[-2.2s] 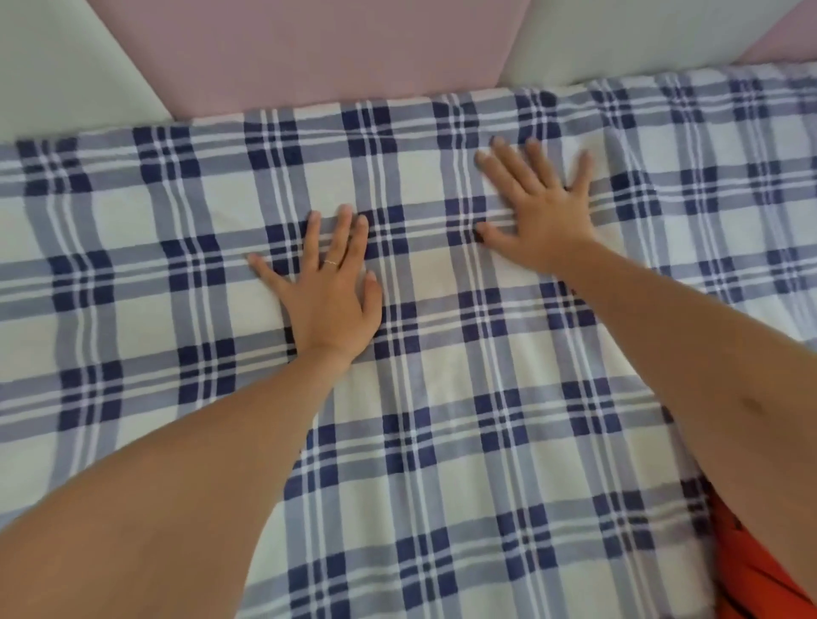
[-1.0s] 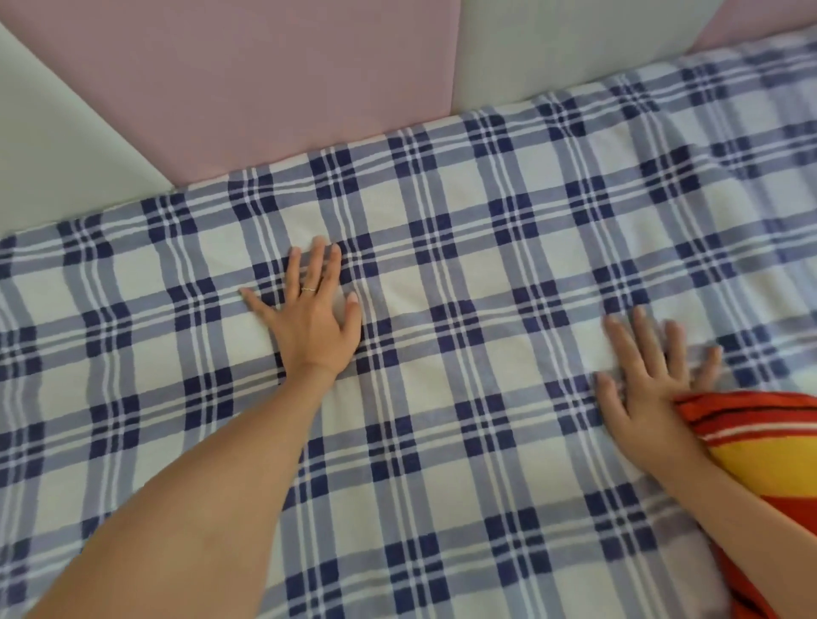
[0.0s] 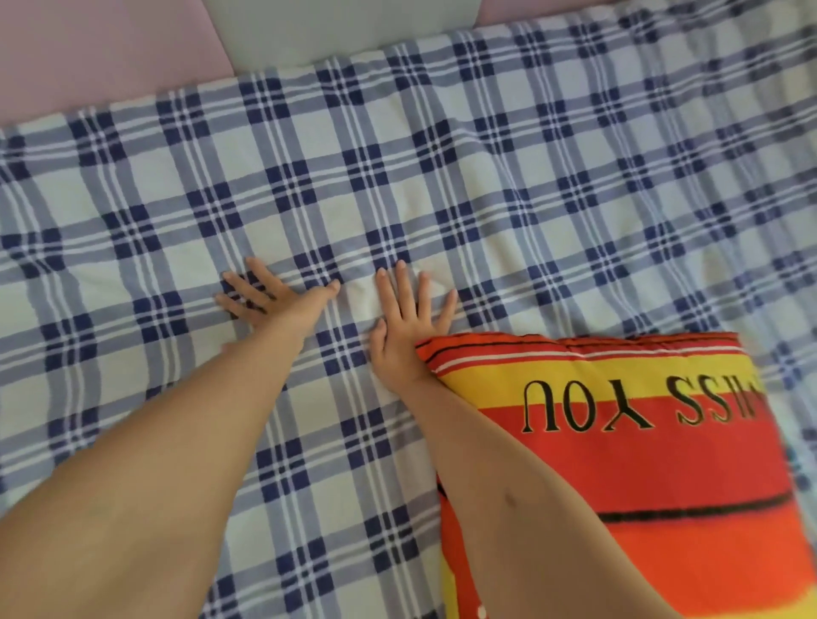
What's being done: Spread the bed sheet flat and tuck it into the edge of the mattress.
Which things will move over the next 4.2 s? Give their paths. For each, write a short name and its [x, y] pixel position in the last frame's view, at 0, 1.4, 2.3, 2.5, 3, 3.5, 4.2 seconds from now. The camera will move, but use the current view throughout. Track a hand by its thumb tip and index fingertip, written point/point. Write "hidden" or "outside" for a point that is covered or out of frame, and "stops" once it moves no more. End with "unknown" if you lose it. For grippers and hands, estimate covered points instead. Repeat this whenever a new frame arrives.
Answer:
blue and white plaid sheet: [370, 243] [635, 205] [709, 215] [701, 220] [709, 205] [708, 211] [735, 157]
left hand: [342, 272]/[249, 260] [546, 177]/[546, 134] [701, 197]/[702, 157] [690, 196]/[683, 144] [662, 188]/[642, 152] [668, 191]/[656, 155] [749, 92]/[734, 50]
right hand: [382, 319]/[387, 278] [735, 254]/[745, 222] [725, 298]/[730, 264] [724, 298]/[726, 264] [737, 226]/[739, 199] [806, 141]/outside [816, 57]/outside

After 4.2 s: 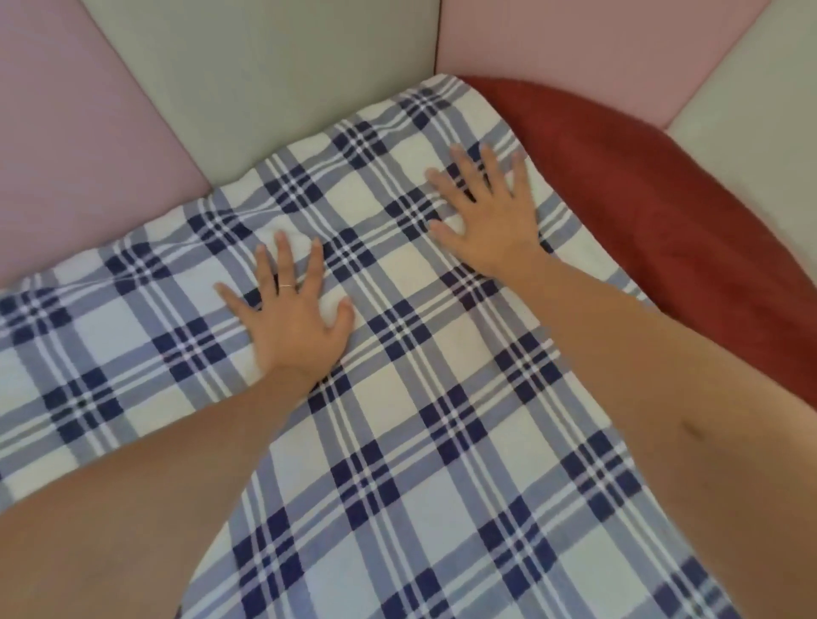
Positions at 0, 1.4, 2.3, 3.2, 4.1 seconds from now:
blue and white plaid sheet: [383, 370] [380, 376] [385, 383] [373, 371] [358, 402]
left hand: [344, 296]/[313, 243] [347, 288]/[318, 240] [349, 289]/[316, 235] [350, 290]/[318, 234] [358, 324]/[309, 277]
right hand: [432, 221]/[434, 168] [488, 199]/[480, 152] [585, 338]/[584, 284] [572, 352]/[562, 294] [567, 353]/[557, 294]

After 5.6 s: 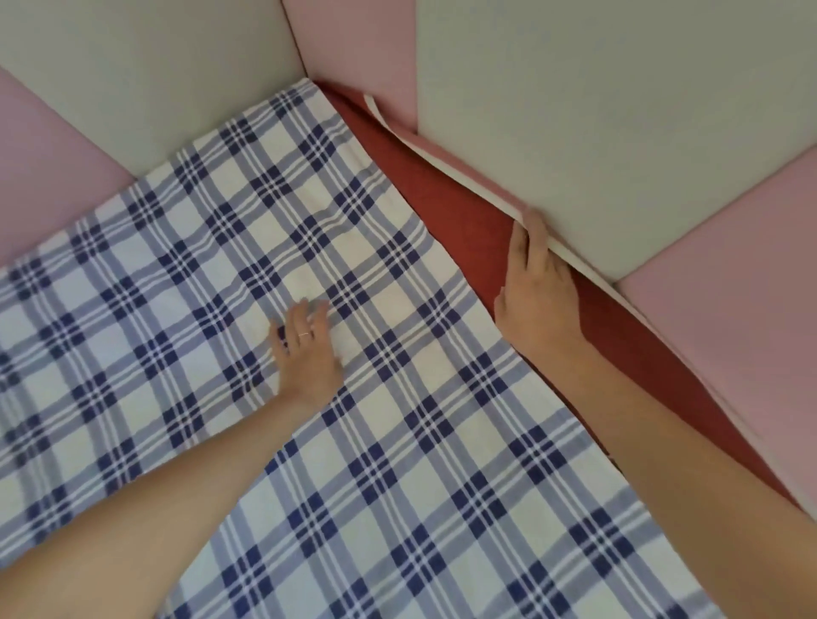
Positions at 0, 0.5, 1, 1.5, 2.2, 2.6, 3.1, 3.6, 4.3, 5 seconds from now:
red-bordered floral bed sheet: [562, 306] [615, 366] [605, 378] [540, 337] [460, 233] [360, 134] [354, 133] [332, 108] [448, 239] [474, 271]
left hand: [340, 353]/[318, 298] [501, 303]/[506, 269] [510, 305]/[493, 290] [504, 290]/[506, 282] [376, 284]/[290, 248] [372, 281]/[286, 245] stops
right hand: [507, 296]/[525, 228] [518, 369]/[553, 304] [476, 358]/[526, 314] [491, 372]/[534, 322] [390, 217]/[406, 164] [343, 187]/[394, 172] [337, 181]/[391, 159] [293, 127]/[347, 128] [279, 118]/[305, 137] [354, 172]/[378, 138]

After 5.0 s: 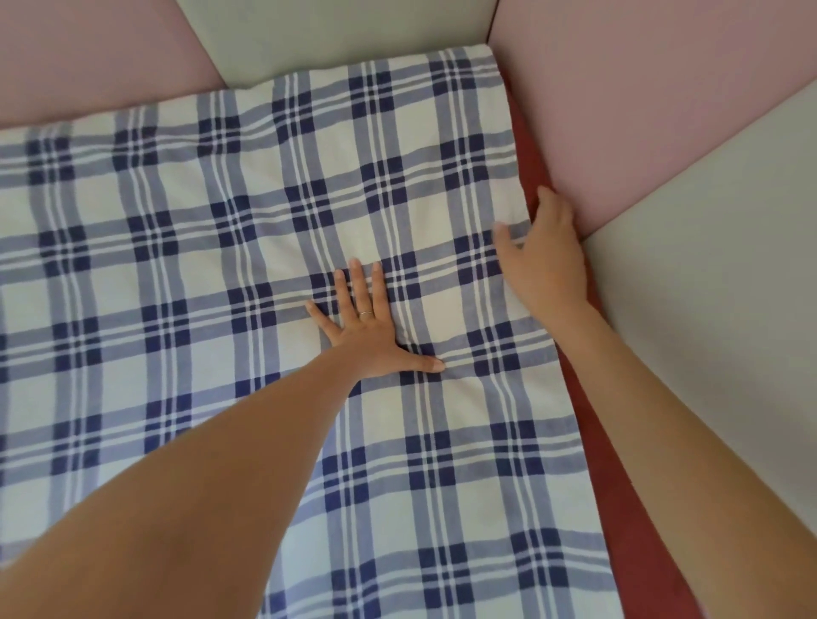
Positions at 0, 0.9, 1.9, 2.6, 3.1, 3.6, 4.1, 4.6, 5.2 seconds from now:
red-bordered floral bed sheet: [606, 459] [588, 389] outside outside outside outside outside outside outside
left hand: [449, 366]/[370, 261] [457, 368]/[371, 266] outside/[498, 605] outside outside outside outside outside outside
right hand: [498, 221]/[547, 186] [546, 492]/[576, 488] [570, 513]/[648, 516] outside outside outside outside outside outside

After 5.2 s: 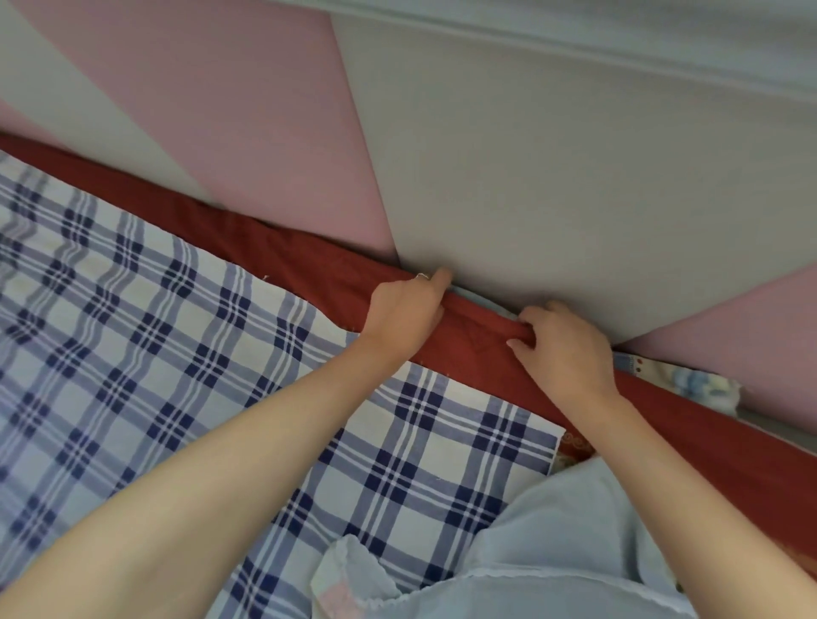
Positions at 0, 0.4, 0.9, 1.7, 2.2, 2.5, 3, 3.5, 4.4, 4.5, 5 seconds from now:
red-bordered floral bed sheet: [479, 345] [485, 337] [490, 346] [583, 396] [586, 397] [581, 408] [627, 428] [728, 542] [776, 593] [774, 595] [780, 597]
left hand: [421, 317]/[430, 299] [439, 358]/[438, 309] [446, 341]/[448, 285] [441, 307]/[443, 286] [444, 323]/[426, 295] [437, 324]/[415, 307] [450, 311]/[421, 304] [572, 380]/[553, 342] [613, 413]/[601, 359] [613, 413]/[601, 359] [708, 462]/[685, 393]
right hand: [513, 329]/[520, 318] [534, 331]/[530, 323] [515, 328]/[531, 302] [499, 322]/[500, 314] [444, 357]/[490, 313] [431, 369]/[472, 330] [459, 362]/[481, 335] [734, 413]/[736, 419] [709, 400]/[714, 399] [715, 394]/[716, 393] [712, 406]/[713, 415]

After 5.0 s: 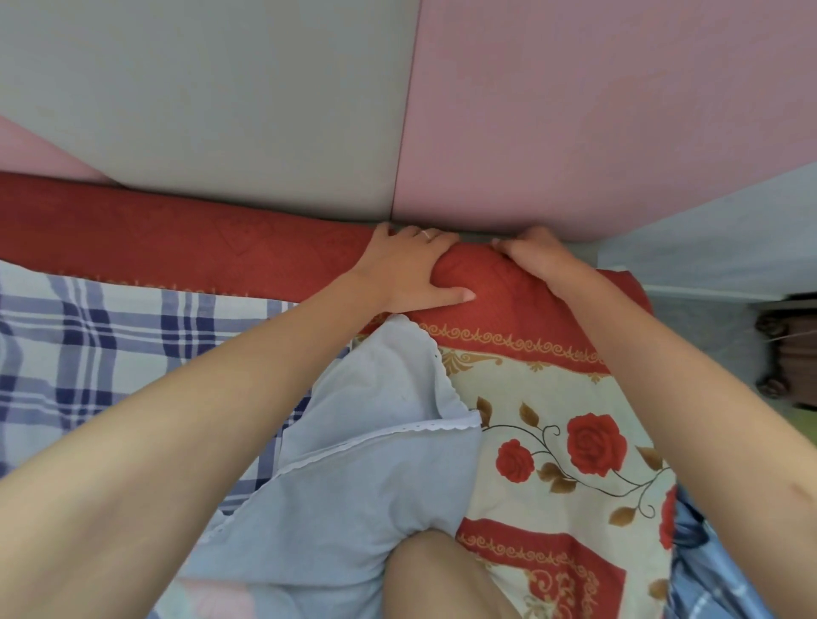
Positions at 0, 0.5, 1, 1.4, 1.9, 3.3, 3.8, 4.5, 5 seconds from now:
red-bordered floral bed sheet: [536, 383] [548, 382] [526, 375] [487, 359] [432, 318] [475, 377] [540, 417] [543, 415] [542, 397]
left hand: [472, 294]/[456, 236] [479, 301]/[446, 257] [278, 304]/[240, 269] [190, 299]/[50, 313] [185, 311]/[55, 342] [384, 349]/[286, 348] [480, 408]/[353, 364] stops
right hand: [489, 241]/[497, 250] [495, 297]/[504, 268] [541, 256]/[549, 264] [454, 267]/[479, 255] [350, 227]/[384, 237] [362, 287]/[376, 228] [523, 314]/[549, 268] [618, 295]/[591, 322] [597, 296]/[594, 284]

